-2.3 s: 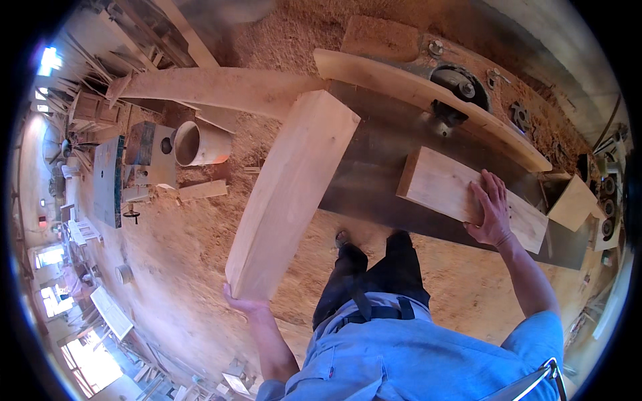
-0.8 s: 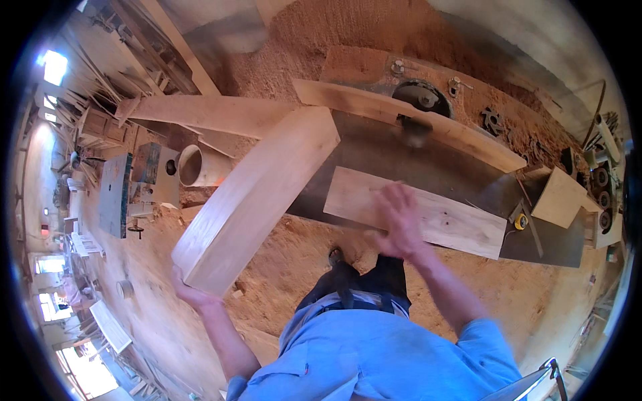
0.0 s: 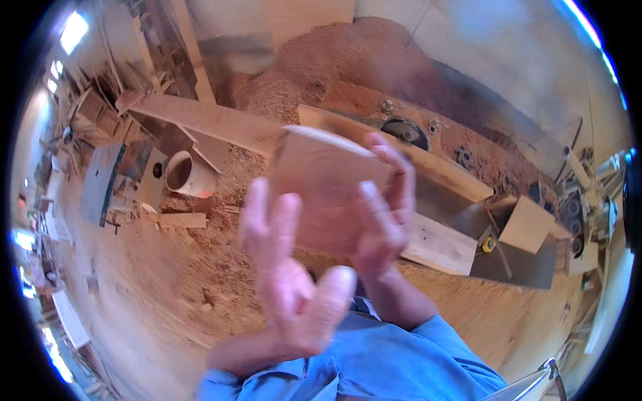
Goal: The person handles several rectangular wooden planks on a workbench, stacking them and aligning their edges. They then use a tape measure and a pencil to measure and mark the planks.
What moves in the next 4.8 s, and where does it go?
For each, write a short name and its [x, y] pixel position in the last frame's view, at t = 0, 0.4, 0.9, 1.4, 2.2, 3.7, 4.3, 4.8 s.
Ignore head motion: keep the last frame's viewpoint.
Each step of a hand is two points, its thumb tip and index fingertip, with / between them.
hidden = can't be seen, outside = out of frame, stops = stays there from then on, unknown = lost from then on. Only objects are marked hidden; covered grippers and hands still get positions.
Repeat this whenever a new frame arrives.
thick wooden plank with a knot near one end: [326, 190] [410, 168] [407, 178] [394, 186] [392, 186] [397, 188] stops
thick pale wooden plank with dark cracks: [431, 244] [431, 244] [431, 244] [431, 244] [431, 244] [430, 215] [412, 210] [418, 217]
left hand: [341, 277]/[283, 193] [468, 239]/[473, 187] [321, 144]/[311, 138] [318, 145]/[313, 146] [320, 155]/[310, 152] [315, 176]/[310, 178] [320, 177]/[318, 195] [315, 184]/[315, 195]
right hand: [364, 190]/[381, 146] [499, 183]/[483, 170] [489, 205]/[480, 199] [475, 212]/[467, 206] [460, 209]/[465, 196] [464, 246]/[455, 244] [468, 247]/[460, 243] [469, 250]/[460, 247]

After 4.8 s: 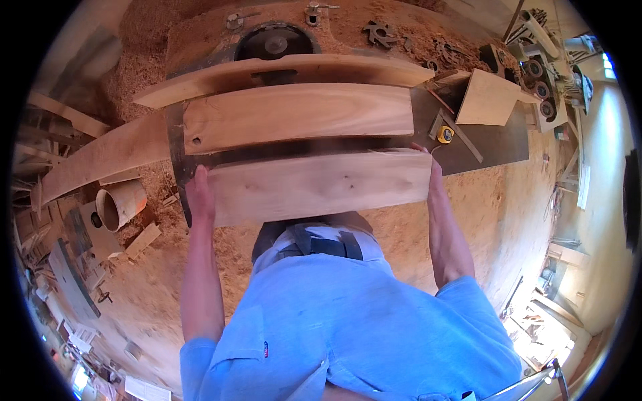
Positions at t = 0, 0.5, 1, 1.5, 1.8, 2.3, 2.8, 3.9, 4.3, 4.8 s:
thick pale wooden plank with dark cracks: [321, 186] [323, 194] [320, 199] [321, 199] [326, 194] [340, 184] [234, 283] [190, 332] [161, 301] [140, 294]
left hand: [200, 167]/[211, 171] [191, 197]/[205, 184] [192, 211]/[203, 196] [193, 204]/[205, 191] [186, 196]/[201, 185] [194, 181]/[195, 174] [127, 239]/[91, 137] unknown
right hand: [424, 149]/[410, 145] [425, 168]/[411, 166] [429, 171]/[417, 168] [434, 173]/[423, 169] [426, 167]/[416, 161] [442, 151]/[434, 144] [433, 200]/[452, 95] [375, 228]/[371, 218] [371, 228]/[367, 219] [348, 226]/[344, 218]

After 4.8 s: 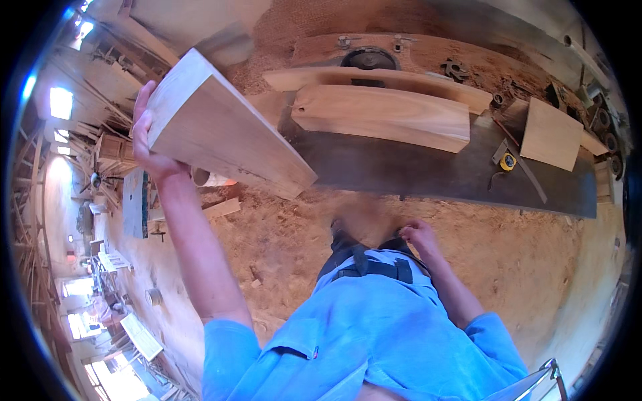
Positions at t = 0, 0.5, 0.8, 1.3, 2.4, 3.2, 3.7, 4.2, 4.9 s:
thick pale wooden plank with dark cracks: [226, 130] [221, 129] [218, 128] [223, 121] [333, 159] [366, 189] [365, 189] [373, 172] [375, 166]
left hand: [144, 113]/[152, 80] [142, 115]/[149, 84] [144, 110]/[150, 78] [150, 86]/[161, 52] [382, 110]/[427, 63] [258, 150]/[261, 146] [277, 140]/[286, 141] [278, 141]/[286, 144] [284, 143]/[287, 153]
right hand: [406, 230]/[404, 224] [395, 227]/[394, 221] [395, 232]/[395, 226] [405, 237]/[404, 228] [431, 112]/[417, 93] [454, 220]/[448, 208] [461, 232]/[456, 220] [471, 196]/[466, 187] [479, 178]/[469, 173]

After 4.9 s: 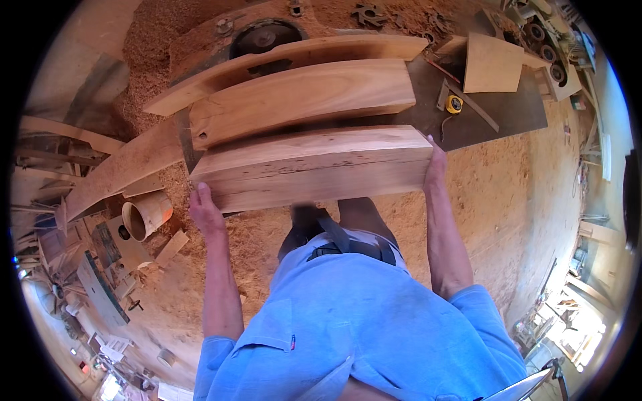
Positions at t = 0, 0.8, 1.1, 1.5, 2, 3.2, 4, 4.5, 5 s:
thick pale wooden plank with dark cracks: [313, 165] [308, 152] [311, 153] [309, 155] [309, 154] [315, 177] [317, 178] [314, 182] [309, 184]
left hand: [200, 183]/[209, 188] [206, 169]/[206, 175] [204, 157]/[206, 161] [200, 158]/[204, 159] [203, 158]/[206, 165] [208, 209]/[198, 197] [208, 212]/[200, 199] [215, 218]/[205, 204] [225, 225]/[216, 211]
right hand: [430, 135]/[416, 131] [422, 113]/[421, 129] [427, 115]/[418, 124] [424, 114]/[417, 117] [424, 113]/[415, 124] [434, 155]/[420, 151] [431, 160]/[419, 152] [436, 169]/[427, 162] [426, 158]/[412, 157]

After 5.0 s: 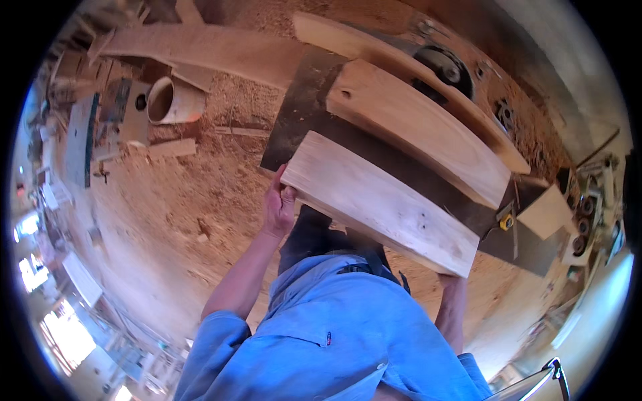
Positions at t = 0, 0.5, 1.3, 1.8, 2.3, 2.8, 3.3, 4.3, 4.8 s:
thick pale wooden plank with dark cracks: [381, 206] [380, 206] [378, 204] [466, 317] [232, 141] [222, 144] [256, 151] [205, 144] [175, 134]
left hand: [291, 187]/[286, 164] [302, 204]/[293, 191] [291, 173]/[285, 156] [411, 356]/[436, 261] unknown
right hand: [464, 246]/[453, 238] [461, 255]/[447, 246] [457, 269]/[449, 256] [496, 347]/[503, 281] [282, 258]/[273, 216] [303, 202]/[303, 189] [323, 194]/[328, 173] [330, 141]/[324, 141] [324, 140]/[322, 143]

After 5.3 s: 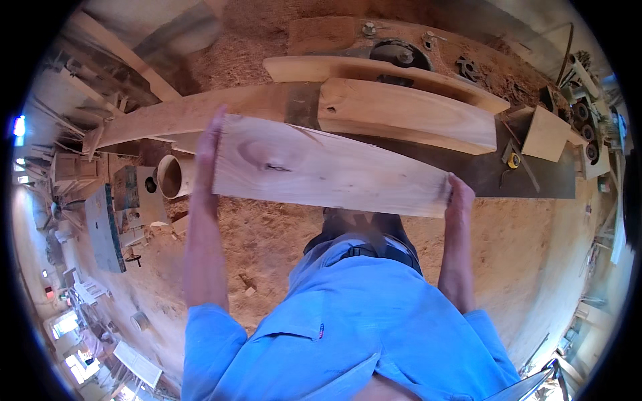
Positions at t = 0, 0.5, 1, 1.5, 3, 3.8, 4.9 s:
thick pale wooden plank with dark cracks: [331, 168] [390, 171] [399, 163] [395, 176] [405, 200] [399, 190] [403, 165]
left hand: [216, 121]/[230, 110] [295, 123]/[302, 123] [298, 134]/[296, 122] [300, 133]/[308, 141] [271, 184]/[281, 183] [261, 165]/[268, 162] [291, 140]/[306, 142]
right hand: [450, 175]/[448, 175] [484, 170]/[484, 169] [496, 180]/[494, 181] [487, 171]/[479, 179] [488, 207]/[476, 203] [480, 193]/[468, 193] [499, 165]/[485, 161]

